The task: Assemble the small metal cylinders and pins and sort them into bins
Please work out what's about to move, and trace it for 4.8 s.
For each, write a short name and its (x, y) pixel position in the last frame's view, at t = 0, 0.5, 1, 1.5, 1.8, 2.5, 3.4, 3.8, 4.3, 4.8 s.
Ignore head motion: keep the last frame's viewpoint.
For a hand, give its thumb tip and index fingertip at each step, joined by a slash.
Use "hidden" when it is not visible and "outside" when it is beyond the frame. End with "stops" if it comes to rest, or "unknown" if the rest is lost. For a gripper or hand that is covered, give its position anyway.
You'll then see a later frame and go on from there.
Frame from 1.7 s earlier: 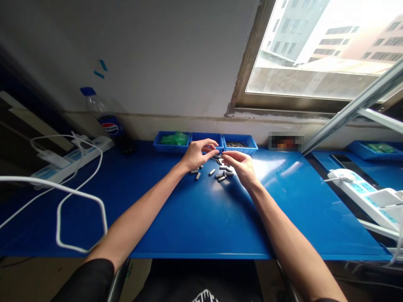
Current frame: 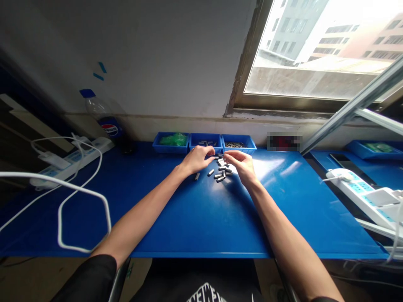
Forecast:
thin metal pin: hidden hidden hidden hidden hidden hidden hidden (223, 157) (230, 145) hidden
left hand: (214, 159)/(216, 156) (211, 164)/(213, 164) (207, 161)/(219, 153) (217, 152)/(214, 145) (218, 153)/(215, 148) (211, 162)/(212, 162) (209, 159)/(216, 158) (221, 161)/(222, 149) (207, 160)/(209, 155) (204, 163)/(208, 160)
right hand: (226, 155)/(225, 153) (233, 151)/(234, 144) (232, 152)/(231, 147) (221, 158)/(220, 155) (223, 158)/(222, 157) (230, 153)/(231, 146) (230, 153)/(229, 149) (224, 156)/(223, 157) (230, 152)/(231, 145) (229, 152)/(227, 150)

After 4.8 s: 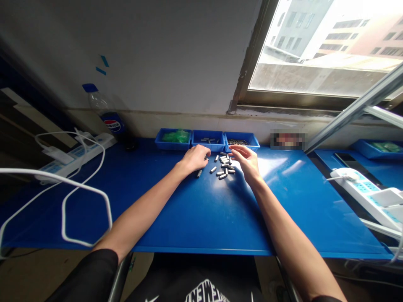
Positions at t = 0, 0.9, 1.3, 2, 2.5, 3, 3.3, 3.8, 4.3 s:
small metal cylinder: hidden (220, 157) (217, 155) (210, 139) hidden hidden hidden hidden hidden
left hand: (207, 160)/(210, 157) (221, 158)/(220, 156) (218, 157)/(218, 152) (212, 143)/(211, 140) (193, 183)/(201, 156) (199, 168)/(206, 157) (212, 158)/(216, 148) (219, 160)/(221, 153) (219, 158)/(219, 155)
right hand: (232, 150)/(231, 147) (221, 161)/(220, 155) (220, 158)/(221, 151) (223, 156)/(222, 153) (222, 170)/(229, 156) (212, 171)/(213, 163) (219, 160)/(218, 156) (220, 159)/(217, 157) (221, 157)/(219, 154)

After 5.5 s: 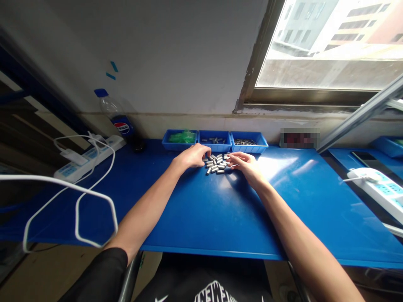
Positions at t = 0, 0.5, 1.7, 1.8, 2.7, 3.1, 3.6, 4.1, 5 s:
small metal cylinder: hidden hidden hidden hidden (220, 153) (225, 156) (218, 140) hidden hidden
left hand: (201, 163)/(209, 159) (211, 158)/(217, 155) (212, 151)/(216, 151) (212, 150)/(217, 149) (219, 156)/(221, 151) (225, 158)/(225, 153) (219, 145)/(221, 137) (209, 159)/(216, 159) (206, 160)/(212, 158)

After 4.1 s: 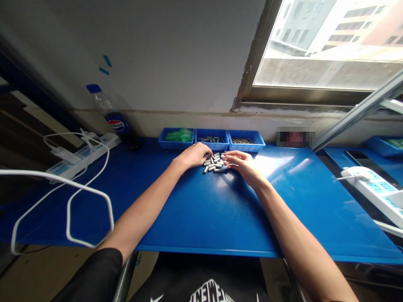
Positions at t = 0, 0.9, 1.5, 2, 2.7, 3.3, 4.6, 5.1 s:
left hand: (206, 157)/(213, 157) (203, 159)/(209, 157) (222, 158)/(224, 155) (213, 152)/(220, 151) (210, 156)/(215, 155) (224, 153)/(222, 151) (216, 157)/(222, 154) (221, 158)/(220, 154)

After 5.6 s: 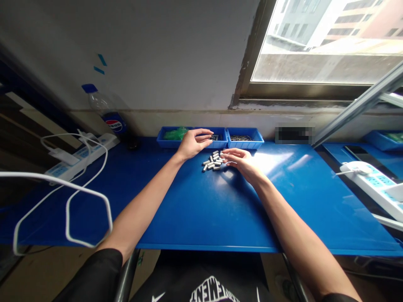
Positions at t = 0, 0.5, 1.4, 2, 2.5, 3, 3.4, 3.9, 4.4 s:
small metal cylinder: hidden hidden hidden hidden (207, 158) (219, 153) (220, 153) hidden hidden
left hand: (214, 142)/(214, 134) (204, 163)/(210, 161) (221, 155)/(222, 151) (214, 161)/(213, 157) (204, 159)/(211, 157) (220, 156)/(220, 150) (221, 155)/(219, 151) (214, 154)/(216, 153) (211, 163)/(213, 163)

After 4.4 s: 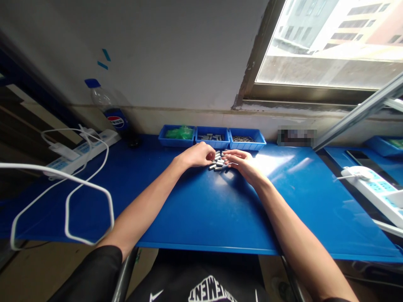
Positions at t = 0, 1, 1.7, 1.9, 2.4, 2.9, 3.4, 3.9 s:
small metal cylinder: hidden hidden (213, 162) (217, 156) (222, 153) hidden hidden hidden
left hand: (212, 163)/(214, 163) (220, 145)/(220, 142) (210, 165)/(215, 164) (214, 159)/(220, 157) (223, 155)/(224, 151) (218, 149)/(221, 147) (210, 160)/(214, 159) (224, 156)/(223, 151)

